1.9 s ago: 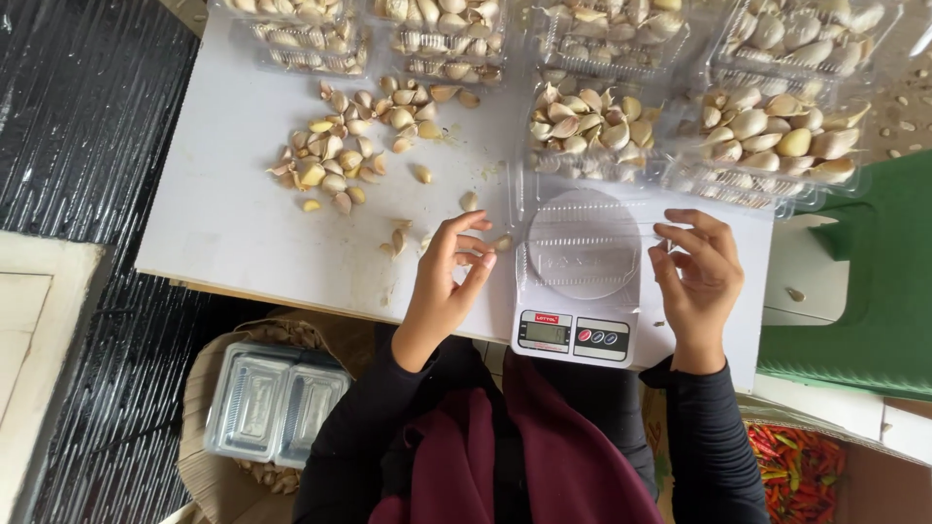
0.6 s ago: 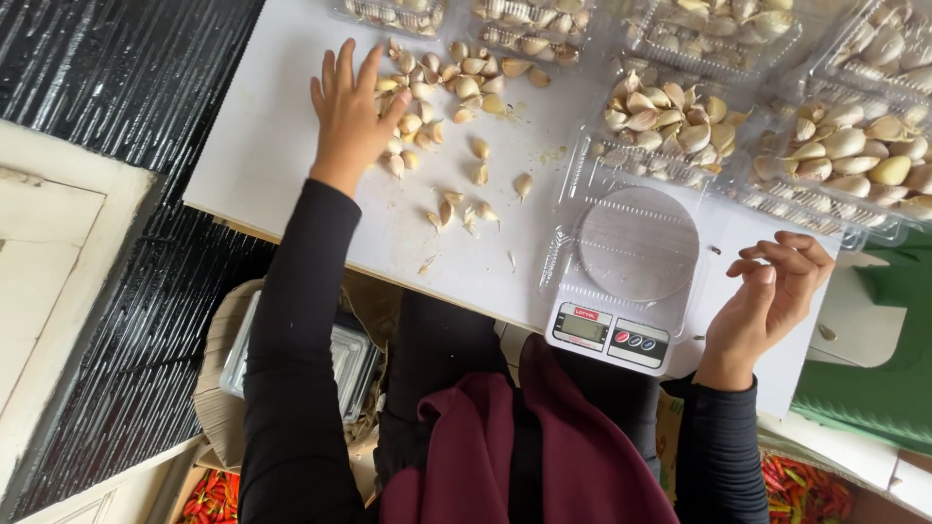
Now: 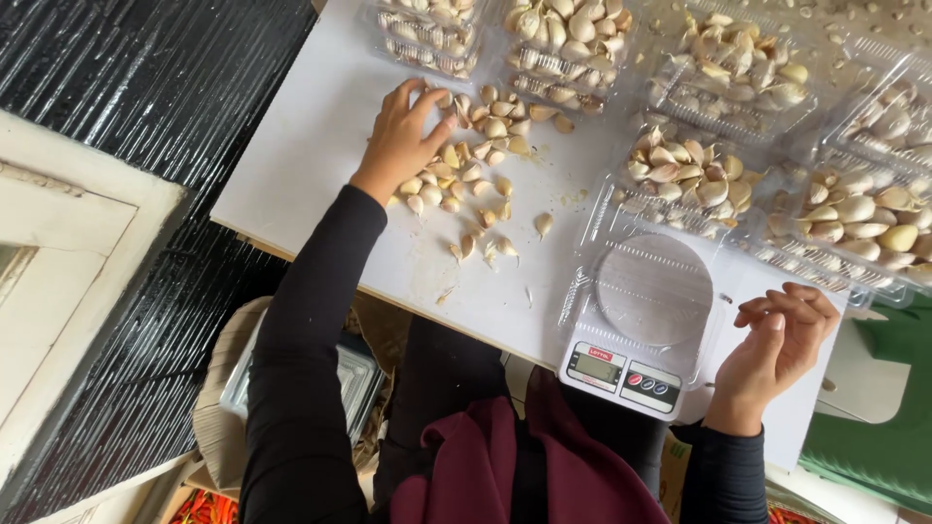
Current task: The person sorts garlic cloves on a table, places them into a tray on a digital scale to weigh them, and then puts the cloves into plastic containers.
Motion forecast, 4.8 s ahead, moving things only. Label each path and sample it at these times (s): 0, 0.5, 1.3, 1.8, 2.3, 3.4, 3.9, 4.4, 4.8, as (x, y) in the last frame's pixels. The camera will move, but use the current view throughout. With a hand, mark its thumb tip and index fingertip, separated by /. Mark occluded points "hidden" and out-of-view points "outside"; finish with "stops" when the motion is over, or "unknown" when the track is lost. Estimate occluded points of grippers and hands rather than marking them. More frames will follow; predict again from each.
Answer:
left hand: (451, 121)/(446, 96) (502, 163)/(514, 125) (517, 212)/(530, 166) (462, 185)/(445, 129) (539, 230)/(527, 192) (518, 218)/(512, 209) (521, 227)/(513, 220) (519, 233)/(506, 231) (507, 206)/(486, 209)
right hand: (782, 315)/(763, 304) (774, 309)/(756, 298) (776, 314)/(764, 301) (780, 317)/(771, 304) (779, 317)/(771, 295) (798, 290)/(790, 281) (804, 291)/(794, 282) (797, 303)/(779, 290) (797, 306)/(774, 295)

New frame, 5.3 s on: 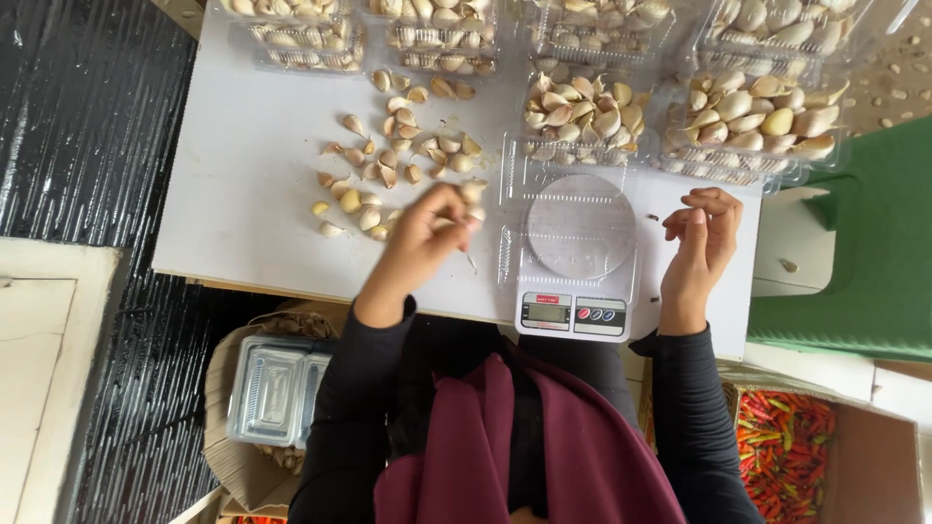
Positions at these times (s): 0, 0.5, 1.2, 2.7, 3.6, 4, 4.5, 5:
clear plastic clamshell container: (571, 221) (581, 240) (584, 197) stops
handful of garlic cloves: (454, 215) (571, 251) (583, 232) (590, 221) (588, 221) (592, 232) (597, 237) (583, 237)
left hand: (475, 226)/(457, 226) (574, 263)/(568, 258) (591, 242)/(591, 240) (594, 215)/(625, 199) (587, 229)/(620, 193) (587, 218)/(635, 196) (587, 220)/(646, 170) (625, 234)/(662, 188)
right hand: (703, 210)/(686, 205) (621, 235)/(648, 202) (648, 199)/(643, 193) (696, 199)/(675, 195) stops

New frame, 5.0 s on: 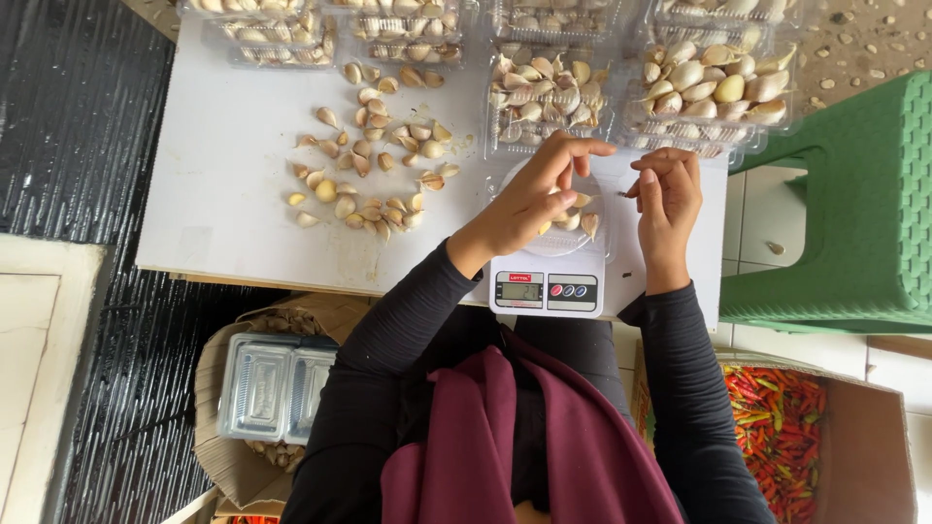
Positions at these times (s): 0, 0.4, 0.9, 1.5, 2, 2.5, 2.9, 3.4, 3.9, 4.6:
handful of garlic cloves: hidden (352, 209) (327, 201) (390, 192) (400, 161) (426, 169) (494, 179) (429, 200) (407, 213) (486, 181)
left hand: (575, 198)/(609, 152) (478, 198)/(482, 136) (362, 197)/(313, 159) (423, 205)/(406, 187) (419, 180)/(420, 163) (447, 161)/(455, 157) (524, 187)/(525, 183) (426, 147)/(438, 150) (395, 156)/(406, 164) (524, 188)/(513, 190)
right hand: (651, 167)/(636, 165) (653, 164)/(636, 164) (649, 161)/(636, 163) (650, 157)/(637, 164) (655, 164)/(638, 166) (653, 171)/(631, 172) (649, 168)/(628, 170) (517, 242)/(521, 205) (447, 205)/(444, 203) (574, 194)/(564, 169)

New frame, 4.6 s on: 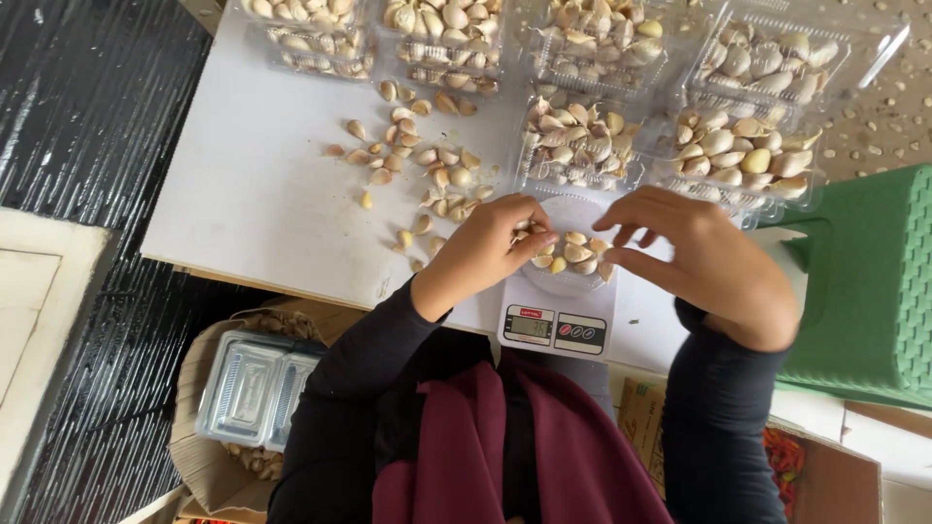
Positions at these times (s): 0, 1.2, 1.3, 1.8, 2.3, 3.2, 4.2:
left hand: (553, 238)/(543, 238) (552, 226)/(541, 230) (550, 225)/(542, 229) (546, 215)/(528, 225) (546, 220)/(538, 221) (540, 231)/(514, 227) (521, 241)/(524, 225)
right hand: (607, 255)/(598, 229) (637, 174)/(634, 132) (639, 163)/(632, 148) (633, 163)/(641, 154) (635, 162)/(645, 154) (627, 159)/(637, 131) (630, 149)/(637, 129)

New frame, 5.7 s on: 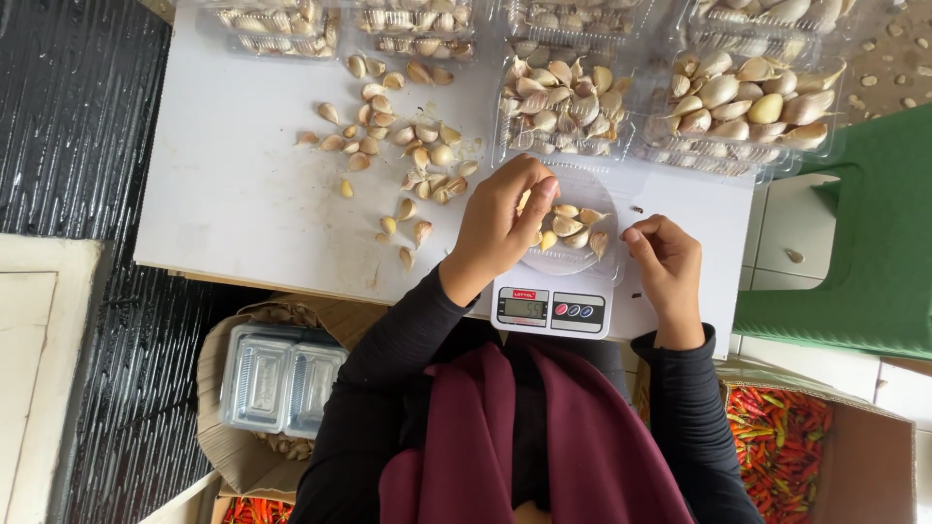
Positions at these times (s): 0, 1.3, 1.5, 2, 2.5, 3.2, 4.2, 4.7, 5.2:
handful of garlic cloves: (524, 204) (533, 212) (531, 212) (540, 220) (529, 226) hidden hidden hidden hidden
handful of garlic cloves: hidden hidden hidden hidden (424, 147) (414, 149) (421, 161) (393, 174) (504, 216)
left hand: (552, 182)/(552, 198) (525, 232)/(564, 198) (519, 229)/(563, 200) (539, 225)/(571, 210) (503, 231)/(513, 201) (467, 214)/(414, 145) (446, 163)/(429, 154) (414, 171)/(409, 167) (524, 221)/(523, 207)
right hand: (630, 225)/(627, 239) (635, 222)/(626, 237) (637, 222)/(626, 237) (636, 222)/(626, 237) (635, 221)/(623, 236) (641, 215)/(623, 232) (641, 216)/(622, 232) (648, 222)/(624, 238) (655, 218)/(629, 237)

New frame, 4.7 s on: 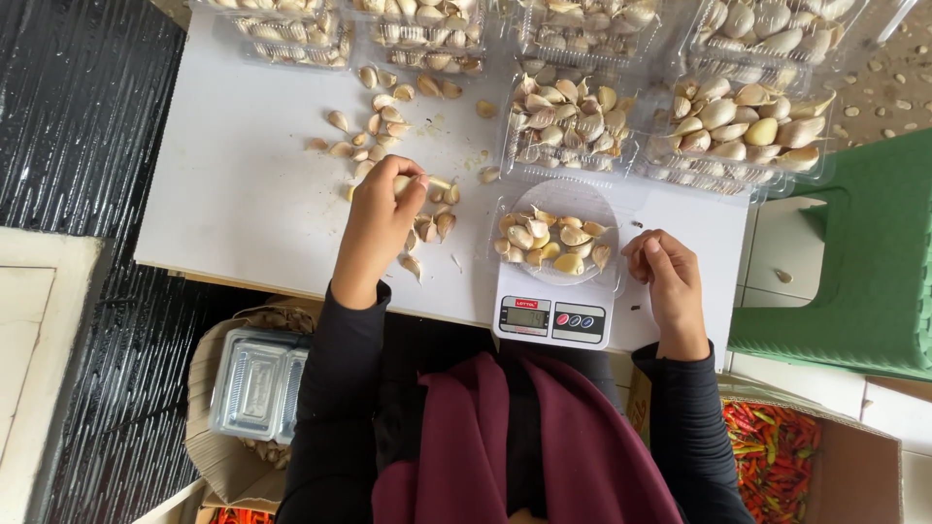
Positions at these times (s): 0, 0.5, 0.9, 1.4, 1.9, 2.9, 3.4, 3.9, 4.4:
handful of garlic cloves: (406, 186) (515, 230) (562, 244) (560, 235) (545, 215) (544, 229) stops
pinkish garlic clove: hidden hidden hidden (527, 301) (536, 329) stops
left hand: (426, 184)/(421, 180) (534, 235)/(534, 222) (579, 254)/(576, 241) (569, 237)/(573, 233) (556, 208)/(558, 203) (543, 231)/(562, 219) (493, 235)/(494, 225) (483, 280)/(490, 264) (532, 337)/(536, 336)

